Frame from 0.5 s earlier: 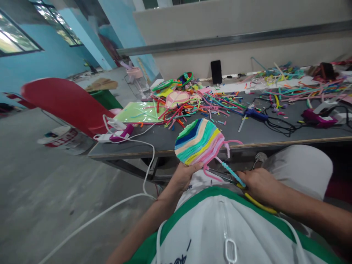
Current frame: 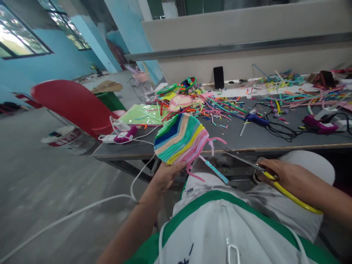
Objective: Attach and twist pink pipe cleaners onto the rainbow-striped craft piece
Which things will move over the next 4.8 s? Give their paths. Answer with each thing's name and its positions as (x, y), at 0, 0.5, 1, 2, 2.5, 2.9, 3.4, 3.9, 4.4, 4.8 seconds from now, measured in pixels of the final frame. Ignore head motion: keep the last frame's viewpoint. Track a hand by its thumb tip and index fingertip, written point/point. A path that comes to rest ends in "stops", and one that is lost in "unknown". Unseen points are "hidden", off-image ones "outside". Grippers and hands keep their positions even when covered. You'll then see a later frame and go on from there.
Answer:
rainbow-striped pipe cleaner fan: (182, 140) (185, 143) (187, 145) (184, 141) (206, 141) (215, 133) (214, 134) stops
red and yellow handled scissors: (252, 185) (261, 176) (260, 176) (261, 138) (264, 137) stops
left hand: (187, 163)/(183, 145) (190, 167)/(185, 149) (192, 168)/(189, 153) (187, 164)/(185, 148) (199, 163)/(202, 147) (203, 158)/(201, 154) (201, 157)/(199, 156) (198, 155)/(198, 154) (198, 156)/(197, 154) (195, 153)/(196, 154)

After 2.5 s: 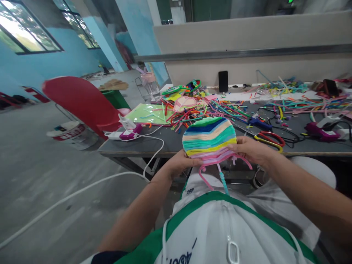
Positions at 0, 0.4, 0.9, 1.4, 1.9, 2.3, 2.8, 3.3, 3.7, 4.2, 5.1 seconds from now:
rainbow-striped pipe cleaner fan: (210, 142) (219, 134) (218, 135) (217, 134) (215, 135) (215, 135) (214, 136) (217, 136) stops
left hand: (203, 163)/(206, 148) (207, 158)/(205, 155) (205, 158)/(202, 156) (201, 155)/(201, 154) (201, 156)/(200, 154) (198, 153)/(199, 154) (201, 156)/(200, 156) (199, 155)/(199, 152) (204, 160)/(206, 153) (202, 160)/(203, 150) (205, 157)/(205, 159)
right hand: (228, 146)/(221, 146) (230, 140)/(227, 140) (228, 142)/(225, 141) (226, 142)/(224, 140) (224, 143)/(221, 140) (225, 143)/(222, 141) (224, 143)/(221, 142) (226, 143)/(224, 144) (226, 142)/(224, 142) (227, 142)/(225, 142) (226, 144)/(224, 145)

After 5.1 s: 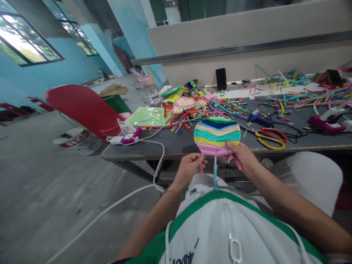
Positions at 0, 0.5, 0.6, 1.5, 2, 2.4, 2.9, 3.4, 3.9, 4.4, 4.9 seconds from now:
long hot pink pipe cleaner: hidden hidden hidden hidden hidden hidden hidden hidden (258, 149) (303, 153) (293, 158)
left hand: (205, 157)/(206, 159) (208, 156)/(208, 152) (206, 156)/(206, 151) (169, 129)/(167, 122) (167, 135)/(169, 129) (177, 125)/(178, 126) (182, 126)/(180, 128) unknown
right hand: (225, 143)/(224, 144) (226, 143)/(224, 144) (227, 142)/(225, 144) (236, 132)/(236, 127) (242, 134)/(238, 132) (241, 135)/(238, 134) (243, 134)/(239, 133) (244, 134)/(239, 133) (245, 163)/(237, 148) (301, 152)/(287, 152) (289, 154)/(279, 154)

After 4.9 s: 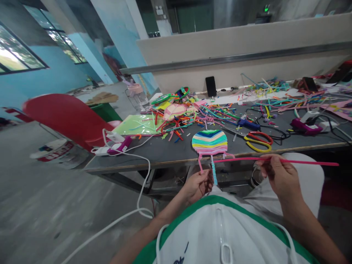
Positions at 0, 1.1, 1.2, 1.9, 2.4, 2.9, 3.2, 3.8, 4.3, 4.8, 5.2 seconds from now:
long hot pink pipe cleaner: (276, 160) (263, 169) (261, 170) (255, 169) (253, 166) (248, 170) (237, 167) (240, 161) (219, 163) (216, 166) (212, 163)
left hand: (209, 172)/(213, 172) (192, 168)/(192, 167) (191, 165)/(191, 163) (208, 159)/(208, 160) (210, 158)/(210, 159) (209, 156)/(209, 156) (210, 157)/(212, 155) (209, 156)/(212, 150) (191, 145)/(190, 143) (198, 151)/(199, 149) (192, 147)/(190, 156)
right hand: (273, 157)/(264, 157) (257, 167)/(249, 166) (254, 168)/(247, 168) (247, 168)/(242, 165) (244, 161)/(238, 163) (227, 168)/(234, 151) (217, 172)/(232, 151) (221, 170)/(234, 150) (220, 171)/(220, 161) (216, 173)/(215, 166) (226, 164)/(223, 161)

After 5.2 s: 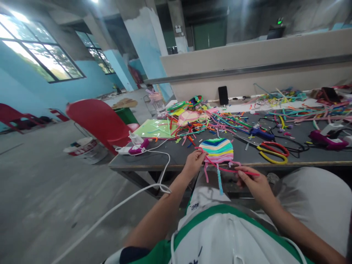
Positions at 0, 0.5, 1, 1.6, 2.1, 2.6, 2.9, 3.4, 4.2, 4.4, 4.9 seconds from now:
long hot pink pipe cleaner: (225, 170) (218, 165) (217, 164) (218, 164) (221, 165) (218, 167) (217, 167) (218, 162) stops
left hand: (206, 153)/(203, 162) (206, 153)/(207, 158) (204, 151)/(206, 151) (210, 142)/(210, 141) (225, 141)/(219, 140) (222, 145)/(220, 142) (215, 149)/(210, 142) (223, 180)/(224, 178) (220, 182)/(218, 183) (220, 183)/(218, 184) (210, 169)/(219, 172)
right hand: (239, 172)/(235, 169) (232, 158)/(231, 158) (229, 153)/(226, 153) (226, 146)/(221, 145) (223, 143)/(219, 145) (218, 143)/(220, 150) (216, 140)/(221, 149) (220, 141)/(225, 150) (221, 134)/(222, 140) (220, 135)/(221, 141) (217, 138)/(219, 144)

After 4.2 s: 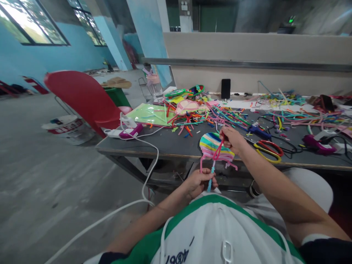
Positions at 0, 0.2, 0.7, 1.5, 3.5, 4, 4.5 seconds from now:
left hand: (216, 175)/(213, 176) (216, 176)/(213, 177) (207, 161)/(215, 165) (213, 163)/(212, 167) stops
right hand: (222, 127)/(222, 133) (220, 128)/(220, 134) (217, 130)/(218, 137) (231, 134)/(227, 137) (223, 135)/(222, 130) (217, 159)/(215, 160) (212, 157)/(214, 159)

